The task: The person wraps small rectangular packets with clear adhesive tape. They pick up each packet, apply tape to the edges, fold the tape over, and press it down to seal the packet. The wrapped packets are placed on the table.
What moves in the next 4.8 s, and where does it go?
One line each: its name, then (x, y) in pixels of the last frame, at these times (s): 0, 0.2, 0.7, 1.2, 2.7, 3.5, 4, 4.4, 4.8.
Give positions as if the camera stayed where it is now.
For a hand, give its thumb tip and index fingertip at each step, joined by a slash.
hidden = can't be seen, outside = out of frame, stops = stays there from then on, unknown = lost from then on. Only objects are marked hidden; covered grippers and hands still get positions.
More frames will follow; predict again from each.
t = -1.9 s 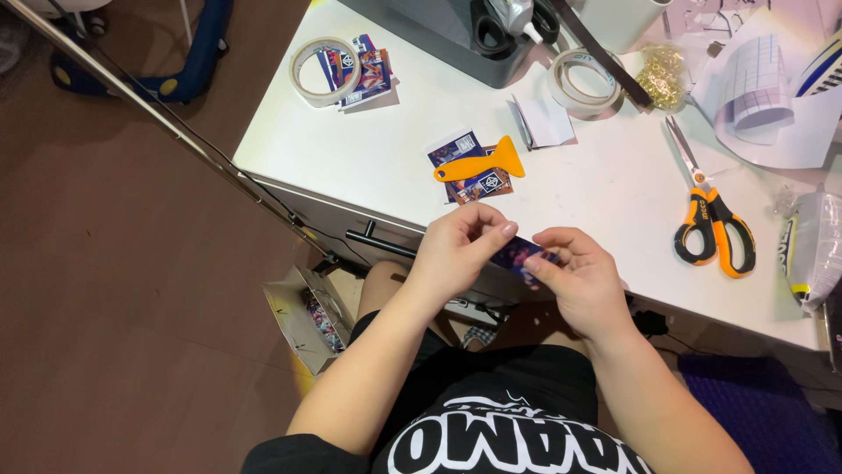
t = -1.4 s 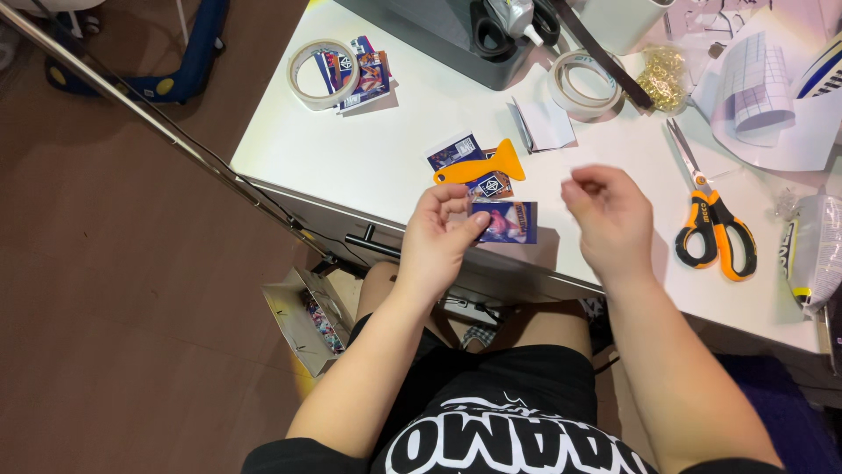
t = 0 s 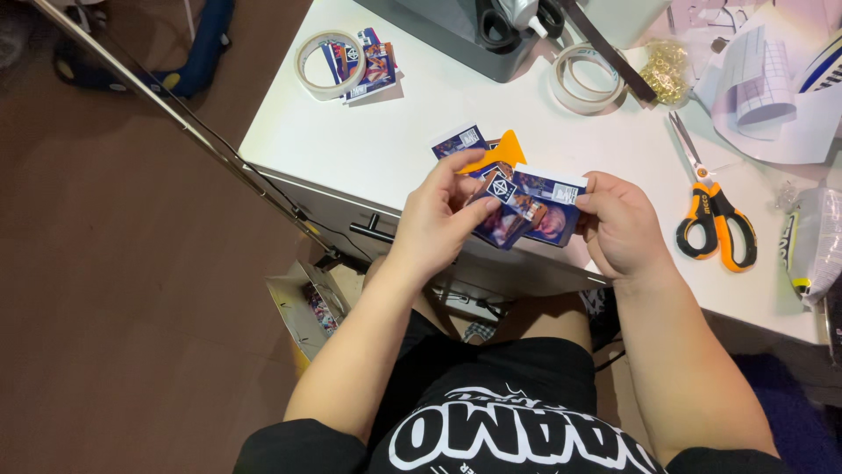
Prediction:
purple printed packet: (500, 211) (523, 249) (540, 263) (529, 223) (542, 112) stops
purple printed packet: (546, 208) (553, 238) (540, 229) (534, 207) hidden hidden hidden hidden hidden
purple printed packet: (470, 154) (470, 154) (470, 154) (470, 154) (470, 154) (477, 163) (431, 130) (457, 166) (508, 209)
orange plastic scraper: (491, 155) (491, 155) (491, 155) (491, 155) (491, 155) (491, 155) (466, 167) (500, 151) (477, 165)
left hand: (495, 203)/(482, 155) (511, 245)/(529, 221) (561, 255)/(573, 227) (528, 225)/(490, 158) (523, 117)/(530, 86) (453, 163)/(440, 137) (405, 127)/(403, 129) (429, 173)/(423, 169) (472, 211)/(483, 207)
right hand: (576, 200)/(573, 203) (562, 223)/(559, 229) (552, 234)/(548, 240) (534, 235)/(536, 203) (591, 104)/(587, 87) (518, 155)/(513, 133) (475, 195)/(476, 166) (510, 165)/(513, 150) (532, 231)/(544, 212)

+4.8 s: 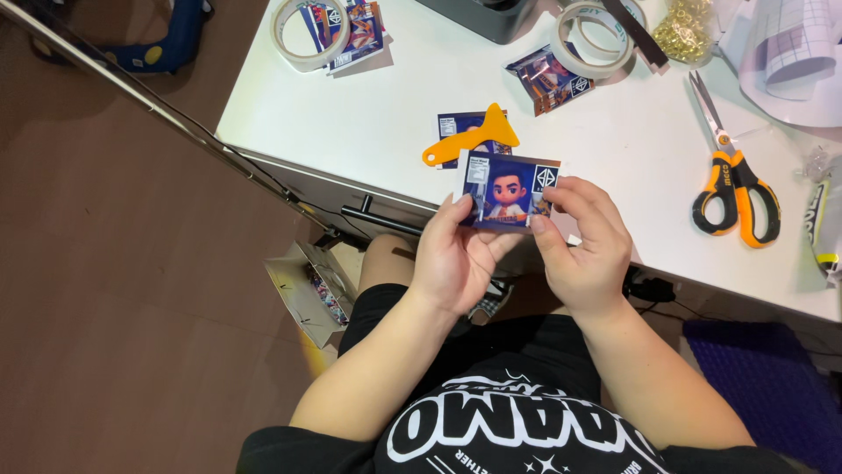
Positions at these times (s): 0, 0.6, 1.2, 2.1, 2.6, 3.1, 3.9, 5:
purple printed packet: (508, 192) (520, 229) (512, 254) (530, 267) (530, 278) (542, 281) (554, 224) (544, 210)
left hand: (470, 193)/(481, 187) (515, 244)/(525, 263) (513, 260)/(502, 230) (524, 258)/(520, 246) (529, 261)/(527, 254) (526, 259)/(527, 243) (559, 190)/(560, 183) (548, 224)/(549, 212)
right hand: (535, 214)/(549, 192) (508, 261)/(542, 208) (515, 281)/(525, 230) (541, 265)/(543, 251) (541, 269)/(543, 260) (556, 263)/(559, 265) (572, 222)/(574, 219) (556, 195)/(566, 191)

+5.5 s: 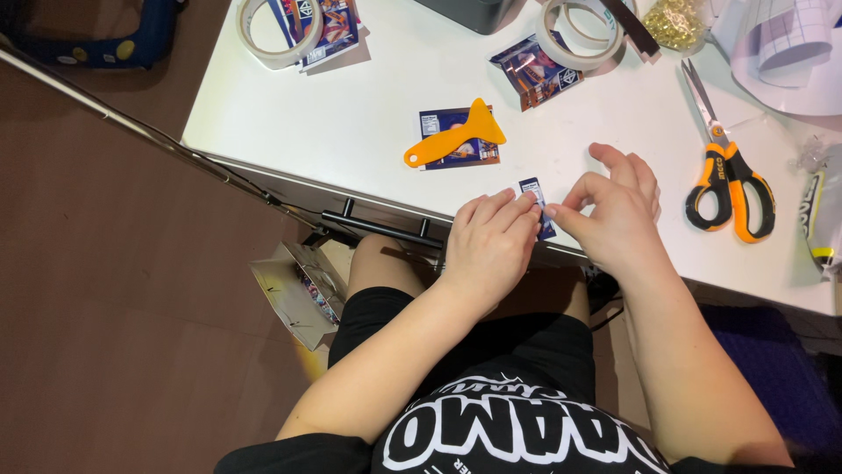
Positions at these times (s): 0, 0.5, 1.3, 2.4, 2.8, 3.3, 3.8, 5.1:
purple printed packet: (533, 209) (533, 210) (534, 209) (538, 298) (520, 291) (526, 278) (523, 263) (529, 286)
left hand: (539, 224)/(538, 212) (539, 224)/(537, 212) (541, 233)/(540, 213) (534, 259)/(531, 261) (513, 238)/(514, 252) (514, 302)/(523, 293) (491, 271)/(493, 231) (517, 280)/(518, 265)
right hand: (551, 214)/(567, 213) (562, 249)/(580, 234) (537, 172)/(559, 160) (537, 264)/(533, 277) (543, 275)/(542, 290) (547, 286)/(535, 248) (538, 277)/(551, 224) (545, 272)/(544, 254)

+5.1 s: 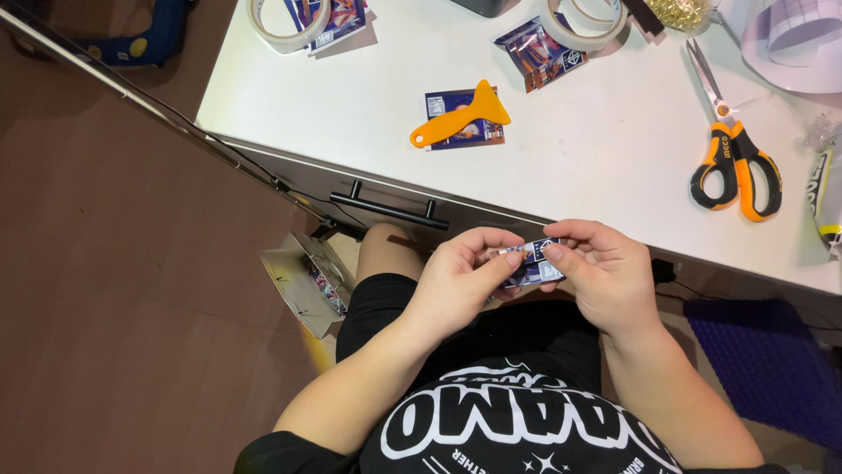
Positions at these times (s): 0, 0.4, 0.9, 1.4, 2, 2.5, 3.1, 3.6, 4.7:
purple printed packet: (531, 263) (528, 270) (525, 262) (525, 264) (526, 264) (526, 262) (530, 262) (534, 249) (550, 193)
left hand: (519, 256)/(521, 244) (522, 262)/(526, 254) (514, 249)/(520, 247) (513, 255)/(516, 251) (515, 255)/(517, 253) (515, 251)/(518, 257) (514, 254)/(515, 252) (526, 241)/(523, 238) (533, 177)/(537, 178)
right hand: (547, 249)/(546, 233) (548, 249)/(548, 227) (546, 257)/(551, 219) (547, 257)/(551, 229) (545, 245)/(548, 226) (548, 244)/(551, 226) (561, 241)/(557, 224) (555, 234)/(559, 208) (567, 193)/(566, 170)

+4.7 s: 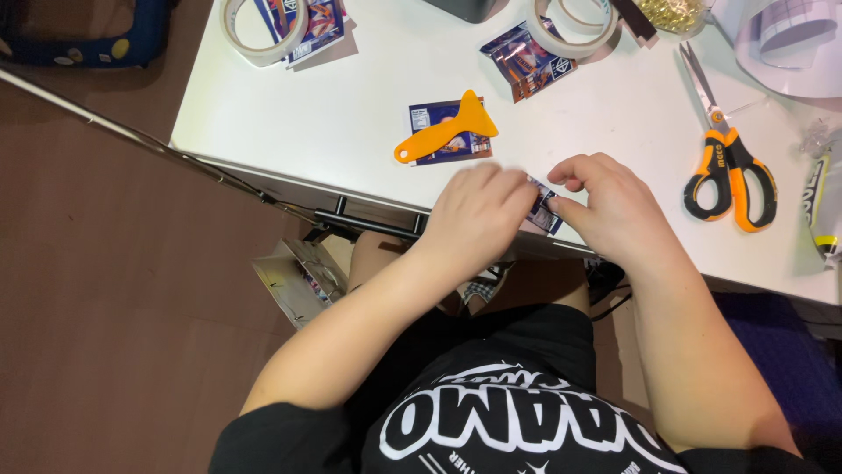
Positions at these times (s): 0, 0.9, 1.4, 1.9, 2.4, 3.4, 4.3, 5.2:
purple printed packet: (541, 208) (534, 204) (533, 206) (534, 205) (531, 209) (528, 286) (528, 224) (525, 66)
left hand: (523, 194)/(527, 194) (520, 228)/(542, 198) (523, 229)/(541, 199) (525, 228)/(540, 197) (524, 215)/(534, 202) (525, 249)/(526, 248) (532, 237)/(515, 186) (490, 34)/(502, 10)
right hand: (559, 205)/(558, 181) (561, 196)/(556, 189) (522, 168)/(519, 163) (556, 192)/(563, 171) (582, 215)/(587, 169) (528, 263)/(529, 275) (527, 246)/(542, 182) (557, 107)/(562, 85)

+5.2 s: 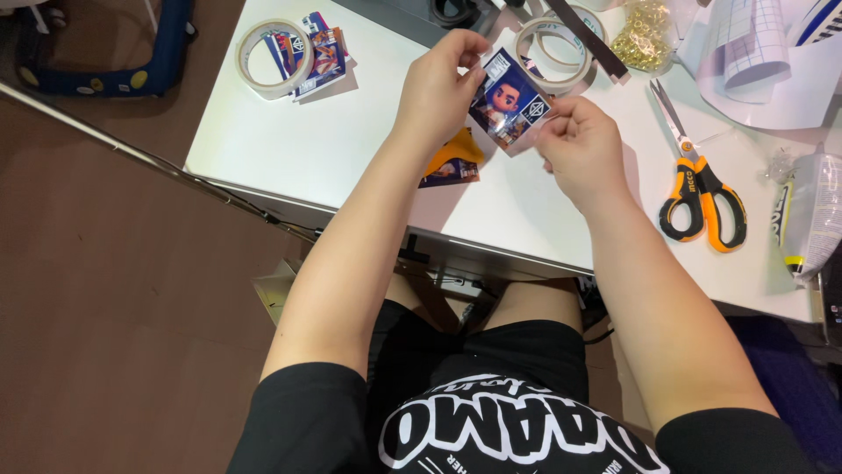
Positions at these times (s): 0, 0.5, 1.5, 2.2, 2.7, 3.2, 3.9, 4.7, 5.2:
purple printed packet: (447, 167) (447, 167) (434, 169) (410, 165) (495, 204) (496, 264) (500, 283) (501, 291) (491, 270)
orange plastic scraper: (454, 150) (454, 150) (441, 163) (522, 206) (598, 205) stops
left hand: (476, 71)/(485, 50) (481, 65)/(496, 67) (424, 165)/(412, 139) (385, 158)/(392, 128) (469, 237)/(472, 193) (481, 278)/(474, 239) (490, 285)/(488, 266) (491, 280)/(494, 273) (482, 251)/(487, 241)
right hand: (539, 135)/(542, 115) (559, 89)/(554, 70) (443, 190)/(439, 164) (528, 217)/(536, 200) (505, 273)/(533, 220) (494, 283)/(509, 242) (513, 279)/(516, 272) (504, 282)/(510, 279) (509, 257)/(511, 244)

